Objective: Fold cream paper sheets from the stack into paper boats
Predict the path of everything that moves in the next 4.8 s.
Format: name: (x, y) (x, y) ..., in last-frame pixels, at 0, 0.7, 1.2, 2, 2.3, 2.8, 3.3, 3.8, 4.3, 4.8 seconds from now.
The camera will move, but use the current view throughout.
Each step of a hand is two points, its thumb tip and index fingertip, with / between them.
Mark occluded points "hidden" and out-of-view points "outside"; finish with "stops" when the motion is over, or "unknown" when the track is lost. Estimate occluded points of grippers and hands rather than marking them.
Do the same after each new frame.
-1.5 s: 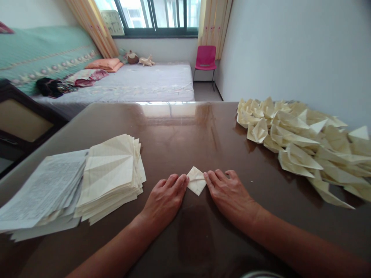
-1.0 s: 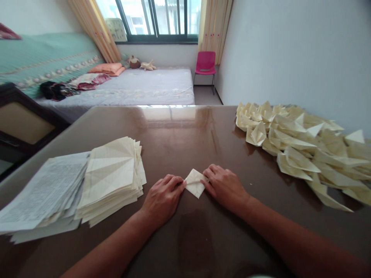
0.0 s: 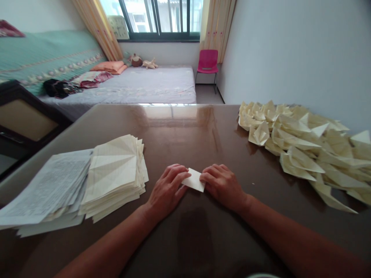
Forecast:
left hand: (186, 184)/(191, 178) (185, 185)/(187, 186) (186, 179)/(187, 176) (185, 193)/(192, 181) (184, 195)/(191, 183) (184, 191)/(190, 184) (185, 185)/(185, 179) (184, 184)/(186, 175) (191, 187)/(193, 174) (193, 190)/(198, 176)
right hand: (203, 181)/(202, 181) (200, 182)/(197, 181) (200, 176)/(197, 176) (201, 189)/(191, 178) (204, 192)/(194, 180) (205, 189)/(199, 183) (200, 183)/(197, 175) (201, 180)/(199, 181) (199, 180)/(197, 172) (193, 195)/(189, 180)

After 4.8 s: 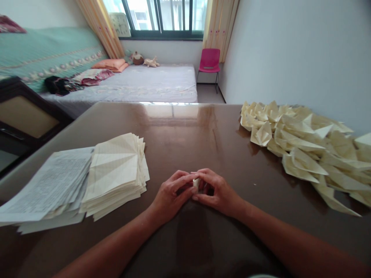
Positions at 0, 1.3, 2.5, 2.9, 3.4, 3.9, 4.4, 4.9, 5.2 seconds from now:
left hand: (194, 189)/(199, 176) (193, 189)/(199, 173) (192, 188)/(193, 190) (189, 197)/(193, 190) (191, 206)/(201, 195) (194, 209)/(204, 196) (196, 206)/(201, 195) (197, 203)/(202, 198) (193, 196)/(193, 193)
right hand: (194, 195)/(190, 180) (198, 190)/(194, 182) (204, 186)/(200, 187) (208, 189)/(199, 189) (212, 184)/(197, 183) (204, 195)/(190, 186) (205, 191)/(196, 183) (202, 190)/(196, 177) (201, 189)/(200, 184)

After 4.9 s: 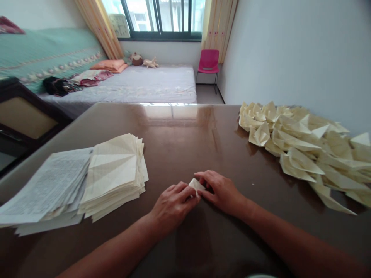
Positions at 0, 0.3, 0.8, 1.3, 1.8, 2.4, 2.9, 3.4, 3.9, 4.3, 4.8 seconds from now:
cream folded paper boat: (196, 186) (196, 189) (193, 189) (195, 188) (195, 173) (192, 177) (192, 175) (198, 179) (197, 181) (195, 179) (194, 184)
left hand: (195, 203)/(200, 198) (191, 196)/(191, 193) (191, 190)/(193, 187) (190, 190)/(193, 187) (181, 175)/(180, 175) (191, 188)/(192, 181) (187, 180)/(185, 185) (191, 185)/(188, 190) (191, 186)/(189, 190) (189, 181)/(183, 181) (189, 184)/(187, 178)
right hand: (200, 190)/(195, 177) (199, 189)/(198, 184) (197, 189)/(196, 187) (200, 185)/(202, 187) (208, 168)/(211, 169) (206, 177)/(206, 176) (206, 172)/(206, 171) (198, 185)/(199, 177) (199, 185)/(195, 180) (200, 181)/(196, 178) (198, 182)/(195, 184)

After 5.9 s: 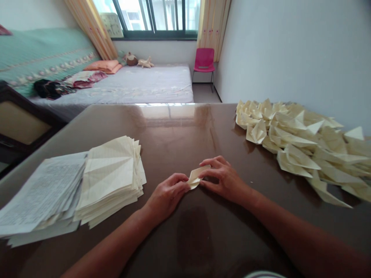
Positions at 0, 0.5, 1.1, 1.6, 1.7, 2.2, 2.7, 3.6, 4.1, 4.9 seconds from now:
cream folded paper boat: (196, 177) (198, 184) (197, 175) (293, 97) (299, 98) hidden hidden hidden hidden hidden
cream lined paper sheet: (108, 169) (108, 169) (108, 169) (108, 169) (108, 169) (108, 169) (108, 169) (99, 171) (133, 150) (193, 164)
left hand: (185, 189)/(191, 190) (185, 192)/(192, 192) (182, 184)/(186, 168) (179, 181)/(186, 170) (180, 181)/(186, 171) (181, 182)/(188, 178) (170, 186)/(178, 180) (117, 185)/(118, 175) (138, 172)/(141, 169) (181, 177)/(191, 172)
right hand: (202, 184)/(200, 179) (200, 180)/(203, 182) (205, 176)/(206, 179) (291, 100)/(291, 101) (298, 99)/(300, 102) (282, 89)/(281, 97) (193, 163)/(193, 169) (193, 169)/(193, 174) (194, 172)/(188, 163) (212, 174)/(207, 173)

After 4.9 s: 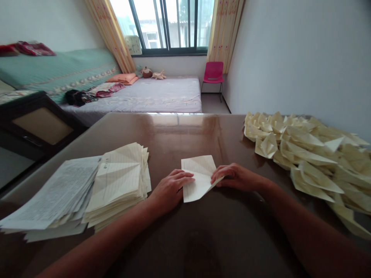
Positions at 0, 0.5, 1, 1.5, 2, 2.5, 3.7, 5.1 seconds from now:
cream lined paper sheet: (199, 177) (196, 169) (197, 168) (198, 167) (200, 166) (203, 165) (198, 163) (196, 173)
left hand: (186, 188)/(197, 183) (187, 176)/(190, 164) (187, 176)/(192, 169) (189, 178)/(195, 171) (197, 191)/(202, 182) (196, 190)/(199, 181) (187, 181)/(192, 178) (185, 191)/(190, 190)
right hand: (218, 187)/(213, 186) (212, 167)/(210, 160) (212, 168)/(209, 168) (211, 167)/(209, 166) (212, 166)/(209, 166) (210, 185)/(208, 185) (213, 172)/(207, 167) (207, 173)/(210, 180)

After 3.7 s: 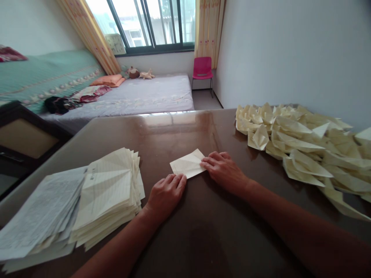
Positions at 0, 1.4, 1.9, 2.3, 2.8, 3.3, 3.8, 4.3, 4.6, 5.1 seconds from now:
cream lined paper sheet: (189, 164) (193, 174) stops
left hand: (181, 183)/(187, 179) (180, 194)/(186, 192) (180, 189)/(183, 185) (183, 189)/(190, 180) (185, 187)/(189, 179) (191, 193)/(193, 177) (191, 199)/(192, 182) (188, 195)/(190, 182) (181, 187)/(185, 178) (185, 183)/(188, 171)
right hand: (207, 170)/(201, 166) (201, 172)/(205, 179) (200, 169)/(204, 173) (199, 169)/(204, 172) (199, 167)/(205, 171) (199, 167)/(204, 169) (199, 165)/(200, 161) (192, 205)/(190, 182) (195, 203)/(191, 182) (195, 203)/(191, 183)

